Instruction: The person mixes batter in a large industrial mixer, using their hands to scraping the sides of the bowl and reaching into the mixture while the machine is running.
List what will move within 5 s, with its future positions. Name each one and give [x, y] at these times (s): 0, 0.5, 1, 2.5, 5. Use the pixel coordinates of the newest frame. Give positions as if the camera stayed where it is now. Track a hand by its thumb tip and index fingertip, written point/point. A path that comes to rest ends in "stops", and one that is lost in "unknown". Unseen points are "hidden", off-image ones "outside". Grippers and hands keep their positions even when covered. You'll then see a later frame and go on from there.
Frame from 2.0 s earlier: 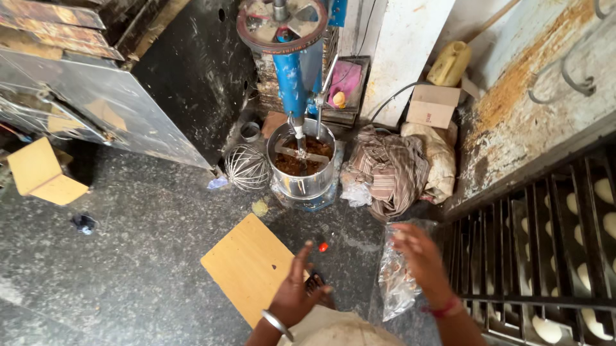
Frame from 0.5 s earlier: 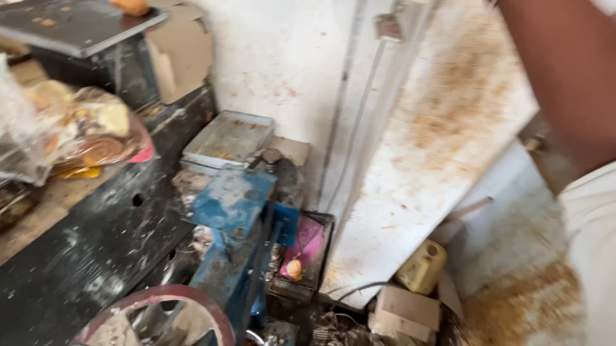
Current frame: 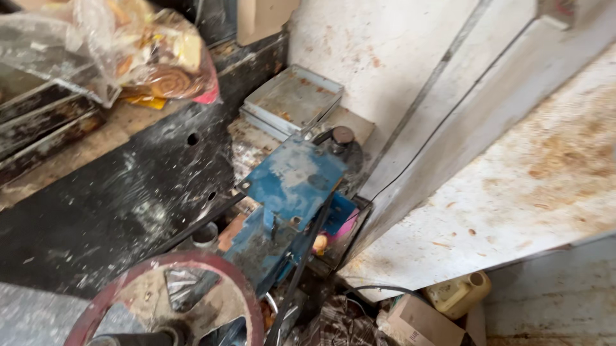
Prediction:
left hand: [273, 303]/[257, 294] [277, 289]/[266, 281] [274, 302]/[267, 291] outside outside/[227, 333]

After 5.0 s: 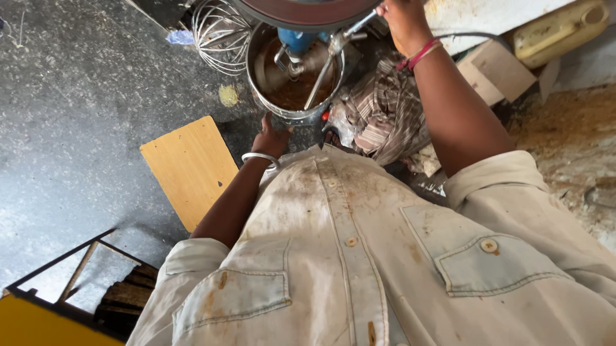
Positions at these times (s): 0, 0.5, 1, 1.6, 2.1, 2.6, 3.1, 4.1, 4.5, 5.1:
metal mixer lever handle with yellow knob: [338, 41] [351, 42] [364, 44] [345, 41] [322, 41] [341, 55] [329, 35] [331, 36] [323, 34] [324, 33]
left hand: [290, 130]/[265, 112] [300, 143]/[281, 120] [304, 139]/[290, 118] [313, 120]/[308, 110] [315, 79]/[313, 62] [375, 46]/[368, 25] [342, 63]/[334, 53] [332, 73]/[339, 53] [316, 88]/[316, 50] [304, 88]/[294, 66]

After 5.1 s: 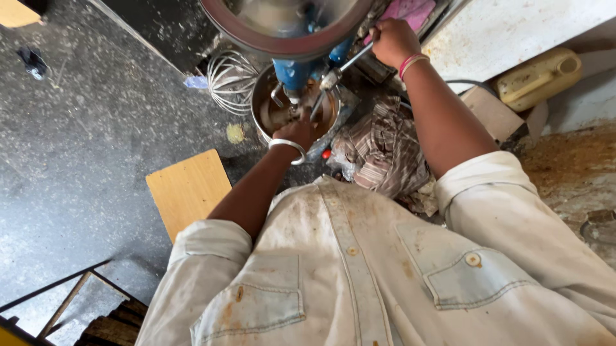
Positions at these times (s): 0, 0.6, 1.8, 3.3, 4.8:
metal mixer lever handle with yellow knob: [330, 80] [328, 82] [338, 88] [326, 96] [323, 102]
left hand: [313, 127]/[304, 108] [310, 133]/[302, 118] [312, 123]/[310, 121] [296, 176]/[287, 174] [308, 138]/[307, 145]
right hand: [374, 30]/[376, 35] [364, 36]/[368, 49] [342, 101]/[346, 101] [354, 53]/[353, 69] [366, 47]/[363, 61]

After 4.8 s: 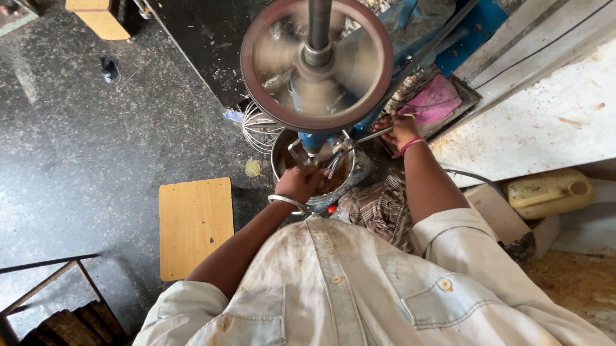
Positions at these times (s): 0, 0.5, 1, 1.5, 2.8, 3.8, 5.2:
metal mixer lever handle with yellow knob: [344, 146] [353, 142] [351, 150] [360, 141] [351, 141] [370, 153] [358, 139]
left hand: [323, 173]/[320, 179] [315, 185]/[312, 198] [325, 158]/[324, 160] [390, 164]/[379, 150] [338, 206]/[334, 196] [424, 160]/[426, 151] [371, 200]/[367, 179]
right hand: [393, 110]/[388, 120] [398, 103]/[390, 117] [341, 156]/[335, 140] [347, 186]/[344, 171] [406, 115]/[401, 113] [379, 161]/[379, 149] [393, 165]/[392, 152]

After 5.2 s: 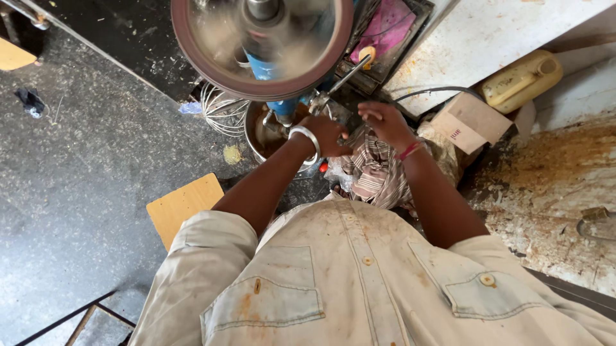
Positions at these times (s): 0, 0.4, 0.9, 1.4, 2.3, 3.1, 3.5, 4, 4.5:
metal mixer lever handle with yellow knob: [321, 101] [317, 104] [316, 104] [316, 104] [324, 109] [332, 106] [333, 96] [336, 94] [329, 98]
left hand: [353, 157]/[343, 138] [336, 183]/[314, 167] [329, 183]/[313, 169] [312, 191]/[300, 172] [326, 126]/[317, 107] [390, 119]/[376, 98] [361, 106]/[341, 94] [356, 106]/[341, 111] [348, 116]/[337, 121]
right hand: [363, 116]/[359, 104] [357, 60]/[365, 53] [361, 44]/[356, 49] [339, 62]/[335, 68] [327, 119]/[317, 96] [325, 144]/[317, 131] [337, 147]/[326, 140] [364, 104]/[366, 86] [361, 91]/[369, 72]

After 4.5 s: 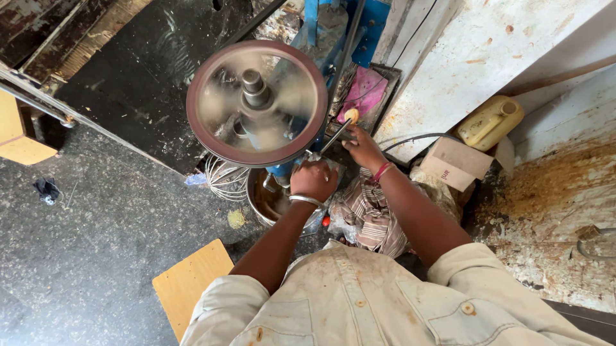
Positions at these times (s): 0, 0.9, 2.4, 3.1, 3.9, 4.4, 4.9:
metal mixer lever handle with yellow knob: [316, 157] [317, 159] [313, 163] [311, 167] [309, 167] [308, 169] [313, 169]
left hand: [335, 170]/[326, 175] [328, 184]/[322, 188] [319, 196]/[316, 184] [314, 194]/[295, 179] [309, 196]/[297, 184] [309, 196]/[294, 183] [313, 198]/[301, 183]
right hand: [344, 144]/[349, 127] [351, 115]/[344, 92] [303, 215]/[278, 178] [349, 152]/[362, 128] [383, 86]/[389, 63] [458, 39]/[497, 14] [396, 33]/[383, 38]

